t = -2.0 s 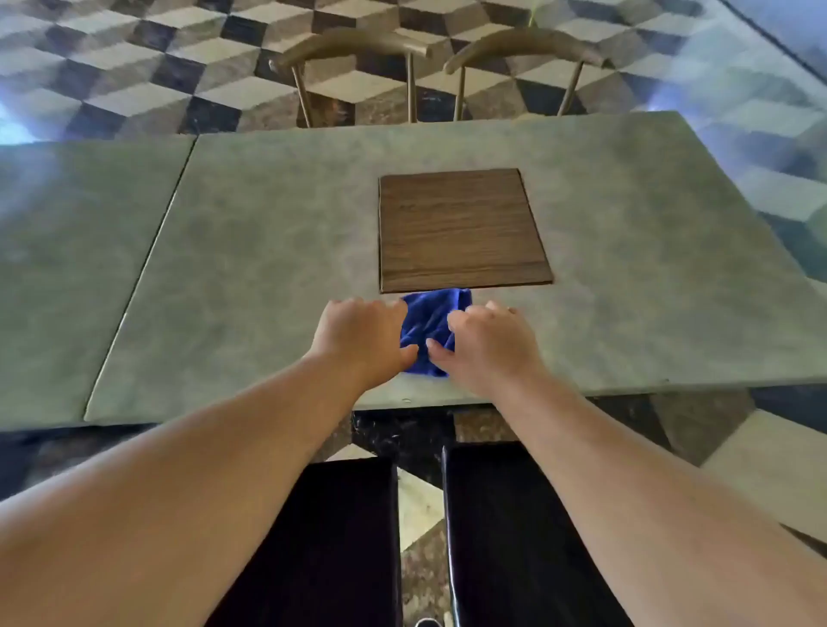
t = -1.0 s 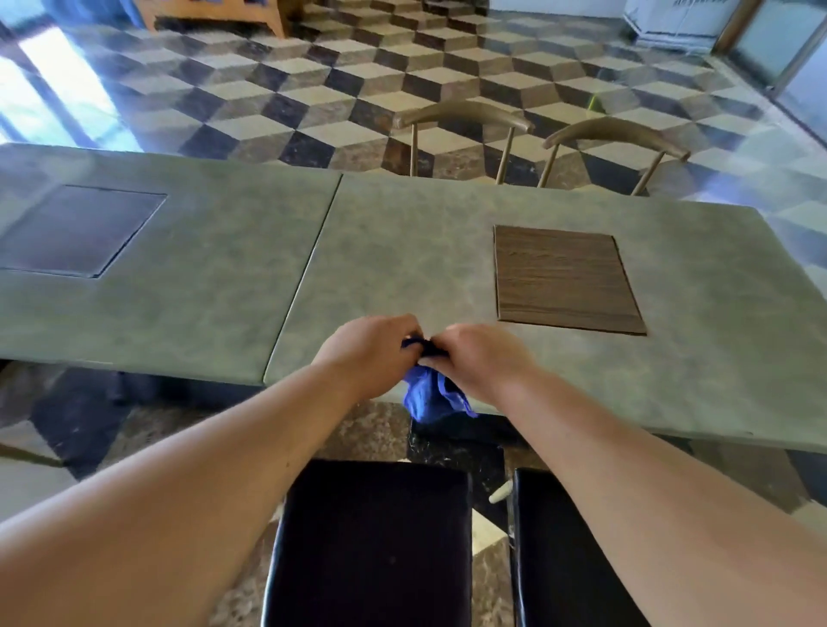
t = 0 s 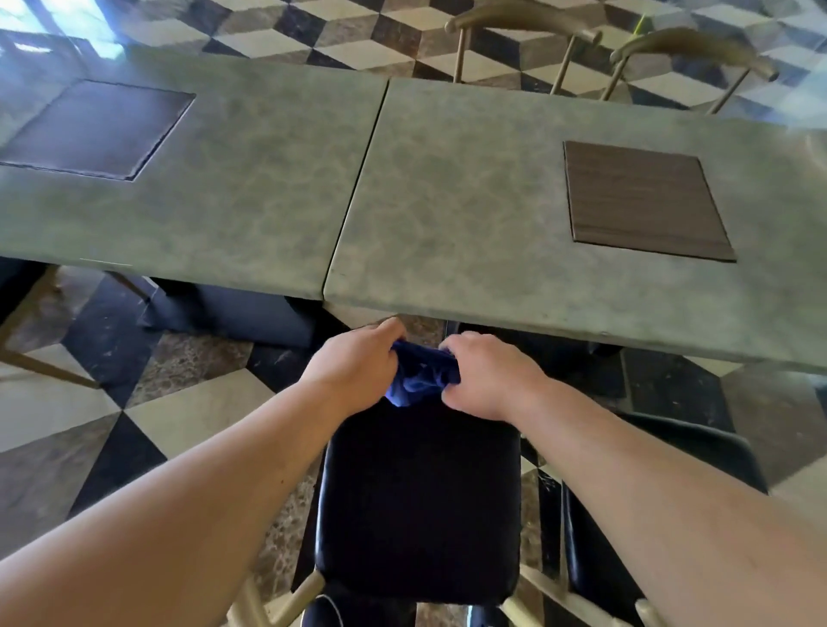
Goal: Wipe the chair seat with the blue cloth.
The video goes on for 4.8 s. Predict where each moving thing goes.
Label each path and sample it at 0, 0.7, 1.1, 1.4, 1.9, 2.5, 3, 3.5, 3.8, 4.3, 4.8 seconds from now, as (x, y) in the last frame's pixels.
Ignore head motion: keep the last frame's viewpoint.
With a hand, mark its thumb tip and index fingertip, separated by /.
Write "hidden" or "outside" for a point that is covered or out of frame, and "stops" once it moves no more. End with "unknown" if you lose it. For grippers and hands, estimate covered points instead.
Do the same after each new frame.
blue cloth: (419, 372) (391, 395) (383, 414) (377, 402) (393, 520) (420, 424) (433, 524) (461, 449) (466, 521) (489, 450) (430, 461)
left hand: (386, 350)/(398, 341) (353, 387)/(347, 386) (363, 442)/(330, 414) (325, 455)/(323, 463) (329, 453)/(328, 469) (330, 456)/(316, 448) (384, 448)/(366, 425) (384, 448)/(366, 425) (394, 457)/(386, 429) (419, 475)/(392, 437) (387, 453)/(384, 432)
right hand: (448, 390)/(443, 368) (426, 384)/(432, 380) (389, 439)/(385, 410) (357, 418)/(358, 387) (396, 574)/(371, 540) (408, 444)/(401, 414) (448, 560)/(420, 544) (456, 485)/(442, 453) (480, 542)/(451, 524) (490, 486)/(482, 445) (404, 472)/(392, 438)

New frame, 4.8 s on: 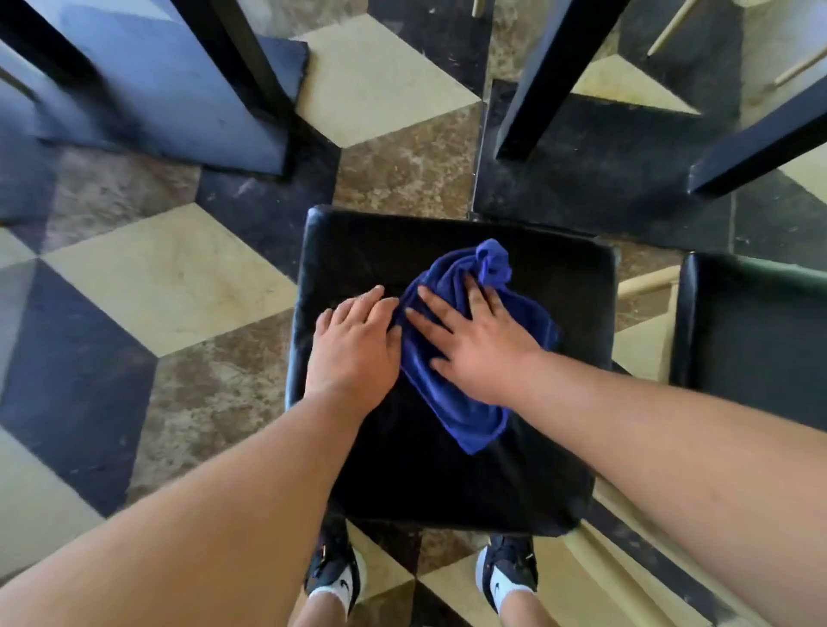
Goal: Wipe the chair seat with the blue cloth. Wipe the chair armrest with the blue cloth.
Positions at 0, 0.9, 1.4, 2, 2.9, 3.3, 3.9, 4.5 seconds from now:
blue cloth: (472, 343) (458, 443) (555, 280) (483, 380) (280, 529) outside outside outside
left hand: (399, 329)/(393, 293) (406, 359)/(379, 307) (457, 379)/(420, 324) (401, 413)/(400, 360) (250, 505)/(264, 497) (134, 558)/outside outside/(51, 600) outside/(58, 555)
right hand: (426, 358)/(408, 304) (469, 504)/(422, 471) (521, 294)/(536, 238) (418, 447)/(423, 387) (277, 518)/(243, 506) outside outside outside

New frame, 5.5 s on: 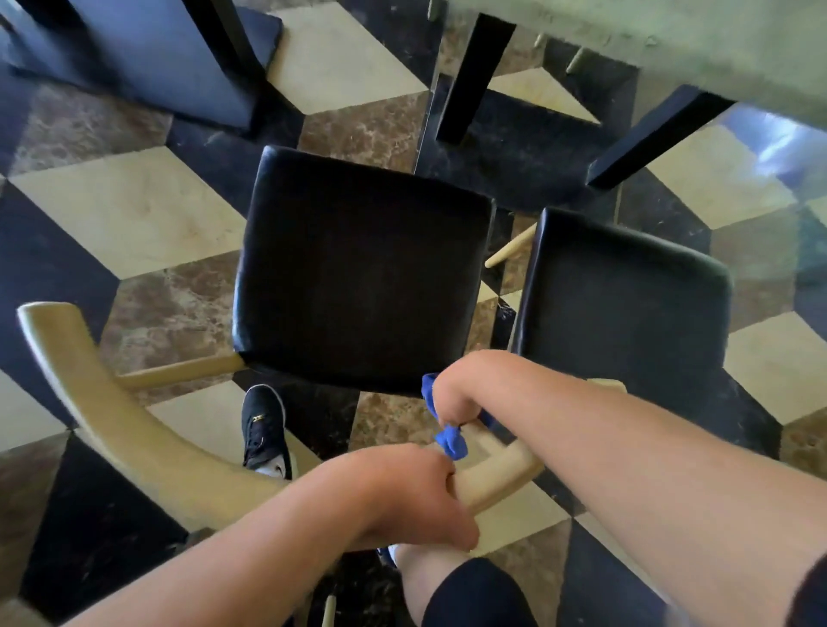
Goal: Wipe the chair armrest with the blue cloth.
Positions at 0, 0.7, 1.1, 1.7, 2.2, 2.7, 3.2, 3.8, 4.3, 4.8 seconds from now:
blue cloth: (442, 416) (556, 453) (640, 312) (651, 301) (595, 260) (578, 260) (588, 358) (600, 391) (676, 273) (647, 405)
left hand: (470, 534)/(448, 513) (502, 531)/(464, 495) (590, 335)/(527, 285) (631, 287)/(615, 275) (570, 320)/(557, 248) (553, 311)/(549, 245) (584, 277)/(546, 244) (582, 276)/(547, 247) (593, 291)/(589, 257) (621, 322)/(611, 286)
right hand: (457, 417)/(461, 413) (519, 397)/(532, 411) (660, 278)/(636, 265) (675, 283)/(681, 292) (576, 292)/(578, 257) (566, 290)/(562, 260) (609, 380)/(586, 354) (621, 411)/(595, 389) (695, 296)/(682, 269) (688, 418)/(661, 407)

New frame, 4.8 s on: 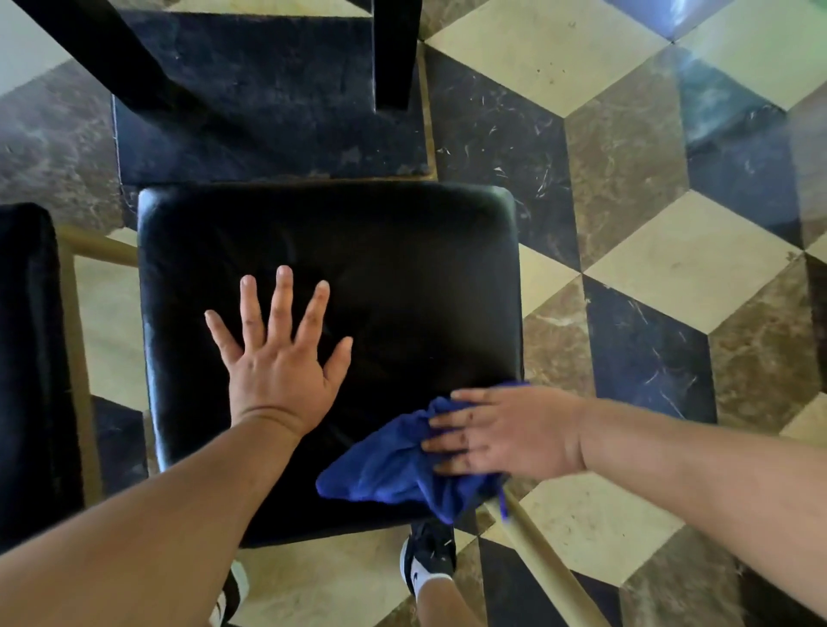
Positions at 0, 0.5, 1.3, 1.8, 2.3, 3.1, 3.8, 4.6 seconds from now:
blue cloth: (413, 459) (414, 246) (382, 382) (204, 412) outside hidden outside (535, 534)
left hand: (342, 339)/(313, 287) (340, 338)/(313, 286) (251, 345)/(211, 284) (138, 448)/(144, 439) outside outside outside (455, 573)/(456, 573)
right hand: (483, 455)/(432, 458) (421, 279)/(411, 231) (439, 391)/(399, 372) (172, 485)/(175, 453) outside unknown

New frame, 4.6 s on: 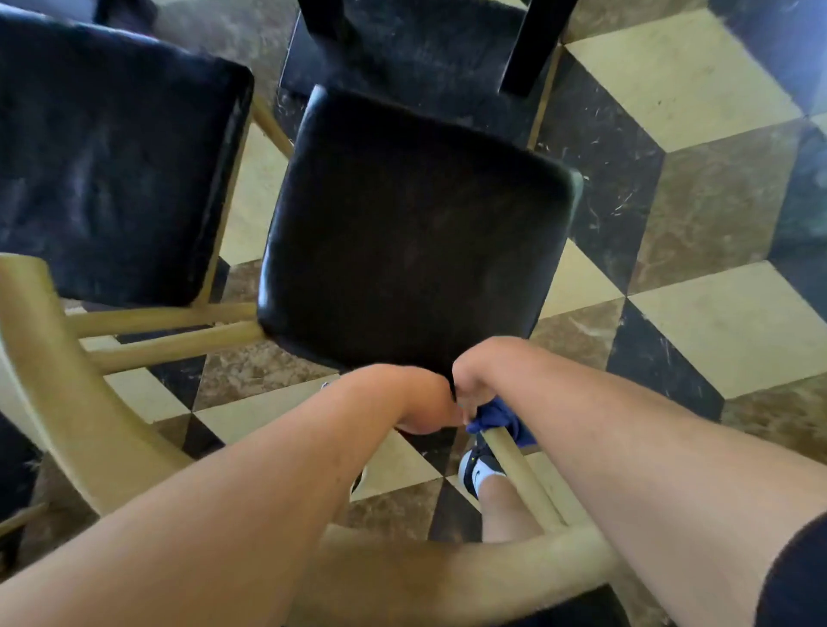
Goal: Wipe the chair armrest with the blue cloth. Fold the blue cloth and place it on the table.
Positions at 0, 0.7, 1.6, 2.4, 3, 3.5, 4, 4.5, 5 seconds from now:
blue cloth: (499, 421) (495, 423) outside hidden outside hidden hidden hidden hidden
left hand: (434, 407)/(434, 415) (438, 384)/(437, 350) unknown

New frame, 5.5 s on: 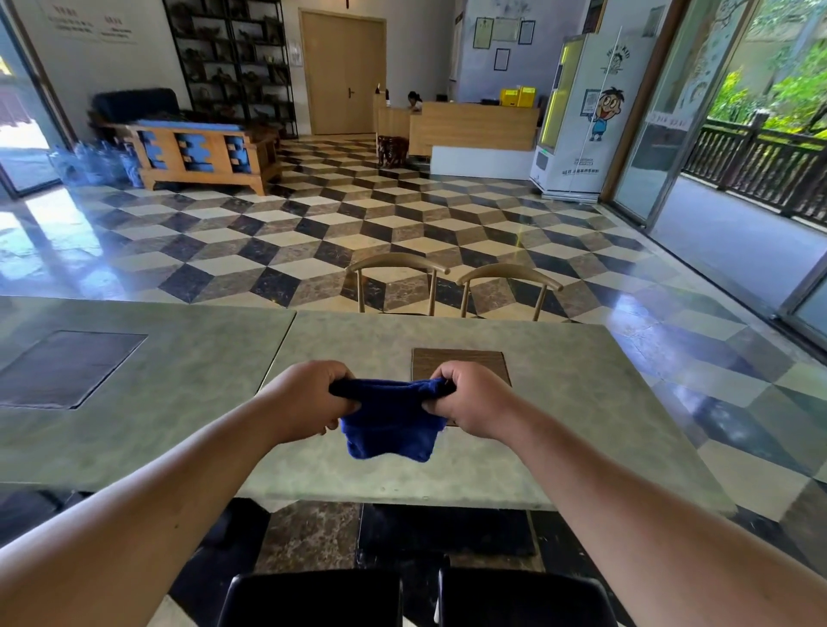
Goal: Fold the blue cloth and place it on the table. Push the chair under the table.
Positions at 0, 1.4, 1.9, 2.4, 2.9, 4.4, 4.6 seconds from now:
blue cloth: (390, 416) (372, 460) stops
wooden chair with black seat: (313, 601) (313, 601) (313, 601) outside outside (247, 533) (251, 540)
left hand: (349, 404)/(355, 399) (272, 602)/(260, 517) outside outside outside (203, 601)/(208, 574) (219, 624)/(238, 559)
right hand: (424, 405)/(428, 398) (328, 595)/(358, 512) outside outside outside (279, 585)/(293, 562) (274, 608)/(289, 564)

